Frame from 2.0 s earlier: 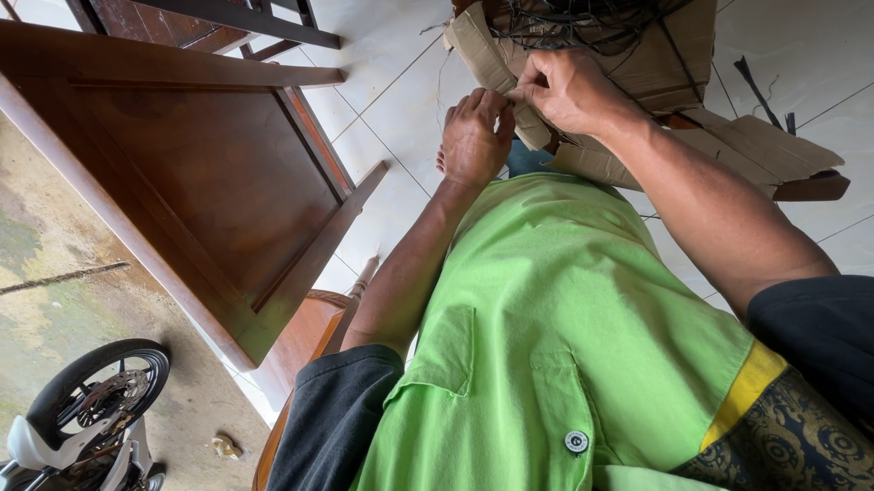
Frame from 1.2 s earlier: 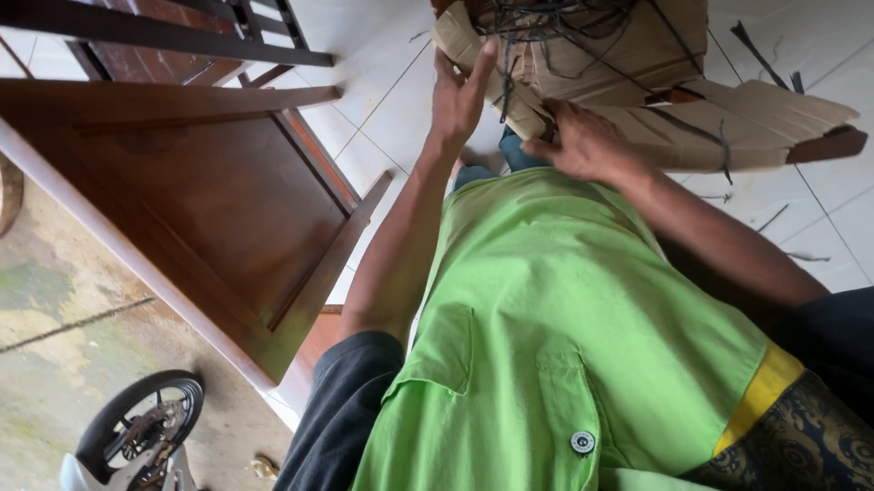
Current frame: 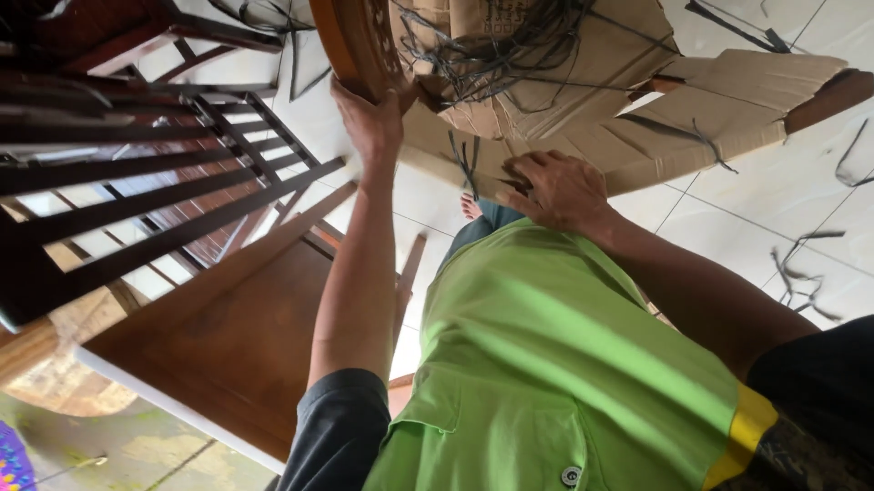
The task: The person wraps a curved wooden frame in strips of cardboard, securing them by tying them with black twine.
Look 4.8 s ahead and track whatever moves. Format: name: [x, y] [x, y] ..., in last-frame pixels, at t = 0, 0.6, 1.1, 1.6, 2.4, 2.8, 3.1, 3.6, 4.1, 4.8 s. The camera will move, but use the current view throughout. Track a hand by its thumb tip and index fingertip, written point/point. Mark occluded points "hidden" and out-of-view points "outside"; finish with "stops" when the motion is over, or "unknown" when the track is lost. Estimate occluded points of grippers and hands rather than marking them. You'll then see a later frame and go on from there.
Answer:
creased printed cardboard sheet: [494, 19] [494, 19] [496, 8] outside [518, 9] outside outside outside outside [296, 14]
left hand: [388, 97]/[336, 72] [351, 49]/[319, 41] [350, 37]/[326, 44] [352, 40]/[330, 42] outside outside outside outside outside outside
right hand: [502, 193]/[510, 165] [468, 61]/[472, 58] outside outside [528, 43]/[545, 18] [638, 19]/[645, 27] outside/[683, 11] outside outside [521, 72]/[533, 64]

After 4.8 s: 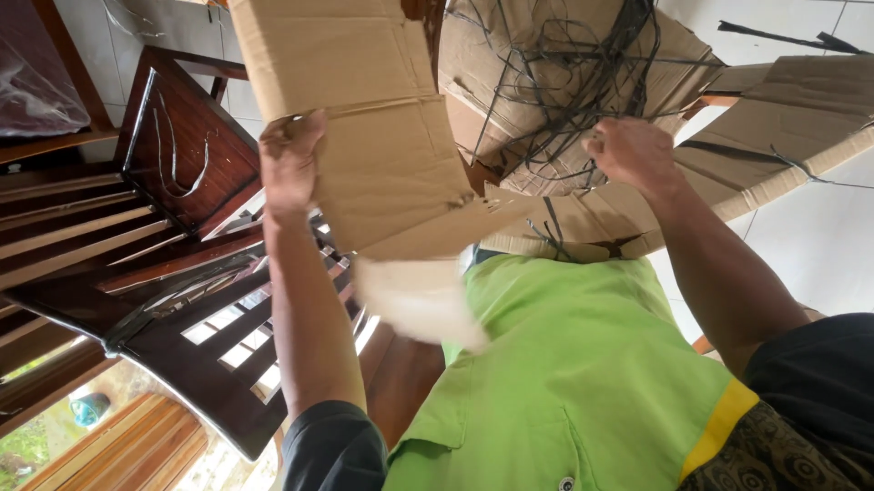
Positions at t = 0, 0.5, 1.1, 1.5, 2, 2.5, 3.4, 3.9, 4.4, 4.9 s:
creased printed cardboard sheet: [371, 136] [434, 142] [446, 148] [448, 149] [454, 154] [459, 159] [463, 157] [472, 158] [469, 143] [459, 131]
left hand: [325, 113]/[317, 135] [380, 122]/[379, 141] [396, 114]/[369, 103] [397, 110]/[317, 104] [420, 117]/[372, 72] [406, 126]/[392, 77] [441, 139]/[431, 103] [461, 140]/[450, 150] [455, 136]/[446, 149] [445, 145]/[438, 152]
right hand: [589, 142]/[596, 129] [581, 172]/[552, 169] [539, 220]/[558, 188] [508, 244]/[522, 208] [506, 243]/[522, 214] [520, 259]/[541, 220] [514, 235]/[518, 217] [505, 238]/[516, 214] [489, 256]/[504, 216] [485, 238]/[493, 203]

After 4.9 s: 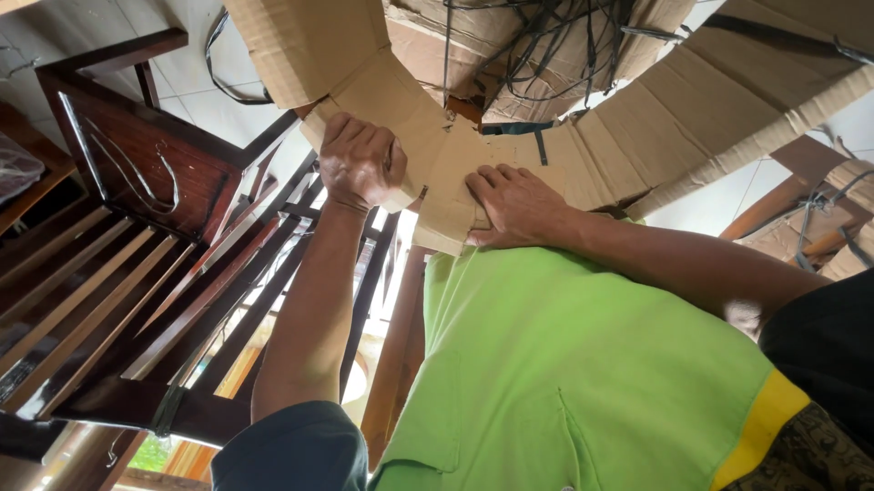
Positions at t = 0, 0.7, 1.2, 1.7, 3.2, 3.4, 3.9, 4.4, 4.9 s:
creased printed cardboard sheet: [403, 116] [394, 102] [388, 96] [384, 105] [385, 108] [387, 106] [383, 107] [374, 109] [328, 59]
length of black twine: hidden hidden hidden hidden hidden hidden outside [536, 10] [385, 53]
left hand: [392, 139]/[387, 149] [390, 144]/[385, 151] [361, 108]/[291, 68] [313, 71]/[252, 58] [302, 66]/[265, 72] [298, 61]/[273, 74] [300, 62]/[277, 73] [303, 68]/[274, 76] [323, 76]/[273, 71]
right hand: [465, 238]/[468, 185] [429, 232]/[424, 166] [428, 231]/[423, 165] [399, 216]/[409, 156] [434, 100]/[449, 106] outside outside [557, 29]/[544, 18] [385, 90]/[380, 77]

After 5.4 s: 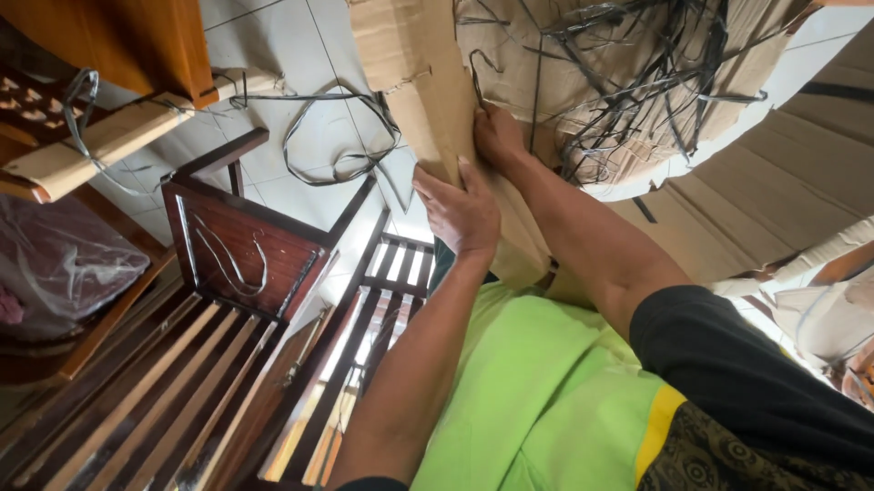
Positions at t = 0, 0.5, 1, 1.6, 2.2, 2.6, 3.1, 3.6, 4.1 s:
creased printed cardboard sheet: [444, 125] [438, 124] [425, 120] [435, 126] [435, 126] [435, 126] [436, 121] [449, 116] [449, 116]
length of black twine: [478, 79] [497, 67] [471, 64] [530, 179] [428, 95] [373, 139] [455, 148] [436, 156] [456, 150]
left hand: [467, 166]/[427, 165] [469, 172]/[427, 163] [459, 169]/[419, 163] [445, 113]/[455, 123] [439, 110]/[446, 112] [362, 141]/[377, 158] [433, 149]/[443, 151] [422, 140]/[430, 140] [436, 150]/[448, 134]
right hand: [477, 108]/[477, 102] [505, 94]/[499, 107] [480, 80]/[475, 102] [454, 99]/[458, 110] [496, 113]/[503, 118] [490, 133]/[503, 143] [463, 151]/[480, 157] [417, 180]/[424, 173] [419, 191]/[426, 186]

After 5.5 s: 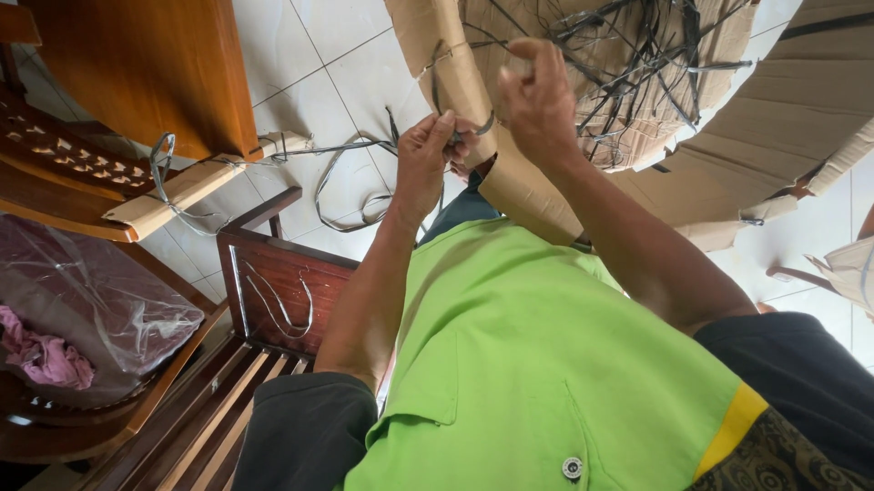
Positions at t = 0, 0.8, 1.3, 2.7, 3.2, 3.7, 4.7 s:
length of black twine: [457, 125] [447, 135] [453, 142] [446, 166] [447, 135] [444, 136] [463, 142]
left hand: [450, 115]/[474, 127] [431, 131]/[433, 107] [478, 125]/[447, 121] [466, 151]/[474, 154] [472, 137]/[479, 164] [470, 136]/[482, 161] [461, 137]/[480, 141]
right hand: [505, 70]/[509, 52] [453, 158]/[470, 169] [458, 165]/[480, 180] [442, 155]/[441, 156] [476, 138]/[476, 134] [482, 135]/[477, 124] [486, 122]/[483, 134]

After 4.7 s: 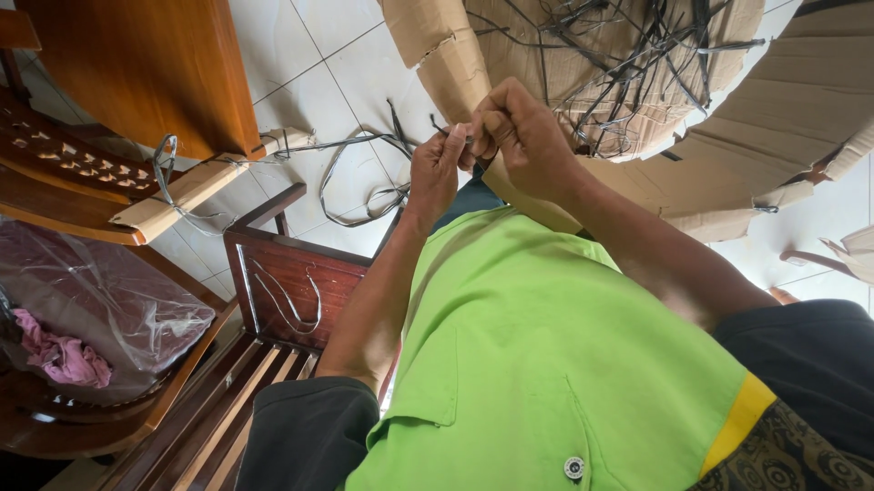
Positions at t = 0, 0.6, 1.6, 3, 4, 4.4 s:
length of black twine: [462, 134] [499, 132] [474, 137] [480, 155] [477, 132] [479, 136]
left hand: [460, 129]/[479, 132] [472, 130]/[470, 123] [448, 130]/[457, 107] [465, 159]/[471, 179] [473, 139]/[476, 148] [478, 150]/[476, 151]
right hand: [483, 113]/[481, 125] [567, 89]/[565, 90] [473, 155]/[457, 140] [486, 145]/[487, 149] [489, 131]/[479, 120] [485, 131]/[491, 136]

